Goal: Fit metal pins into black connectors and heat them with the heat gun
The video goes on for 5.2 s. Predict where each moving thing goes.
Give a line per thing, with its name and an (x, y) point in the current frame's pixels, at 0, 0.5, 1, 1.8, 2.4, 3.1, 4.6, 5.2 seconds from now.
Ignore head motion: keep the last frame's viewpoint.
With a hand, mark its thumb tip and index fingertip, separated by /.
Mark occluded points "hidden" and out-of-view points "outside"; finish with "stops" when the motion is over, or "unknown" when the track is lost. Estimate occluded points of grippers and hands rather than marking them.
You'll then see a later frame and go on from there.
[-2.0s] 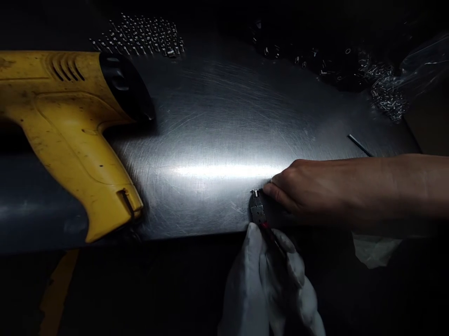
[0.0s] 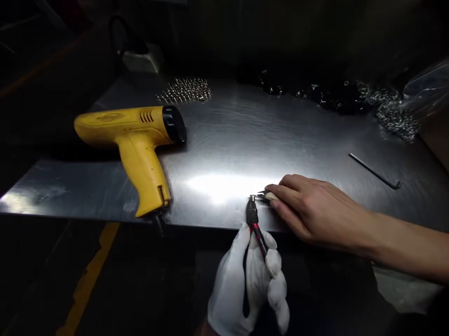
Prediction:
right hand: (276, 203)/(268, 195) (277, 203)/(282, 217) (271, 196)/(280, 210) (267, 196)/(272, 205) (271, 196)/(278, 210) (271, 201)/(284, 213) (277, 204)/(267, 192) (274, 204)/(266, 192)

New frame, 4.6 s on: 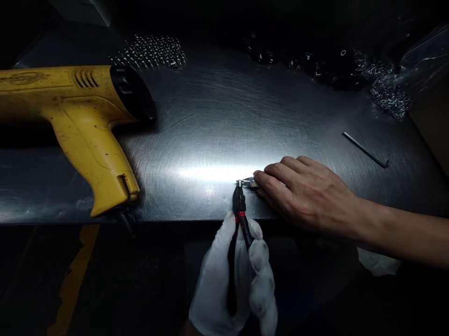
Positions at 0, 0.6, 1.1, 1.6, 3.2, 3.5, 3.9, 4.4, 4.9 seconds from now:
black and red pliers: (241, 218) (240, 217) (240, 217) (238, 221) (267, 227) outside (126, 21) (127, 34) (150, 42)
cream-handled cutters: (255, 183) (255, 182) (254, 183) (253, 181) hidden (324, 170) (274, 148) stops
small metal pin: (239, 183) (239, 183) (238, 183) (237, 184) (271, 183) hidden hidden hidden hidden
left hand: (235, 218)/(260, 231) (234, 218)/(257, 230) (233, 220)/(254, 233) (232, 221)/(247, 240) (256, 217)/(265, 244) outside/(52, 26) (125, 25)/(86, 14) (128, 34)/(93, 11) (159, 51)/(124, 28)
right hand: (268, 190)/(257, 178) (264, 191)/(255, 177) (264, 191)/(255, 177) (265, 191)/(258, 188) unknown

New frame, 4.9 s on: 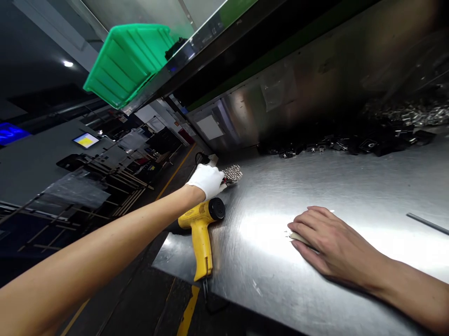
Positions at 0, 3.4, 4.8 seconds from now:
black and red pliers: (225, 181) (158, 277) hidden
left hand: (228, 184)/(217, 181) (160, 270)/(162, 261) unknown

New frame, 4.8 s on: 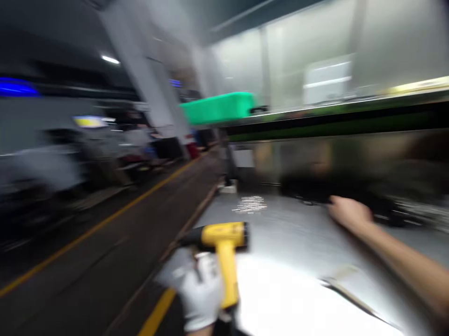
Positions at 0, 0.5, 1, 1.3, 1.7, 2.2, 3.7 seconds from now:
black and red pliers: hidden (198, 271) (263, 290) (320, 306) (324, 308) (332, 314) (333, 314)
black plastic connector: hidden hidden (339, 246) (350, 277) (354, 283) (355, 290) (359, 295)

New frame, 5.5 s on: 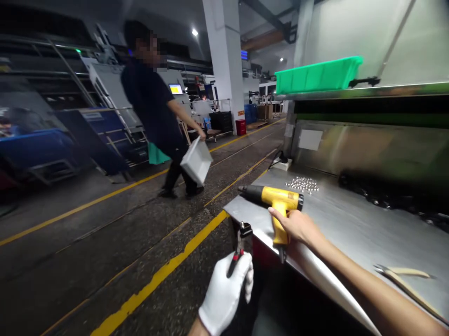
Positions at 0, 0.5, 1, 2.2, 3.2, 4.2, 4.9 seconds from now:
yellow heat gun: (279, 203) (327, 215) (412, 238) (403, 240) (405, 240) (404, 238) (400, 235)
black and red pliers: (236, 256) (235, 239) (272, 211) (279, 213) (278, 215) (280, 215) (281, 217)
black plastic connector: (246, 231) (245, 219) (287, 202) (297, 210) (298, 210) (299, 208) (297, 206)
left hand: (249, 251)/(249, 269) (244, 235)/(241, 250) (280, 215)/(275, 222) (286, 221)/(276, 223) (287, 222)/(279, 226) (288, 219)/(279, 226) (287, 219)/(284, 221)

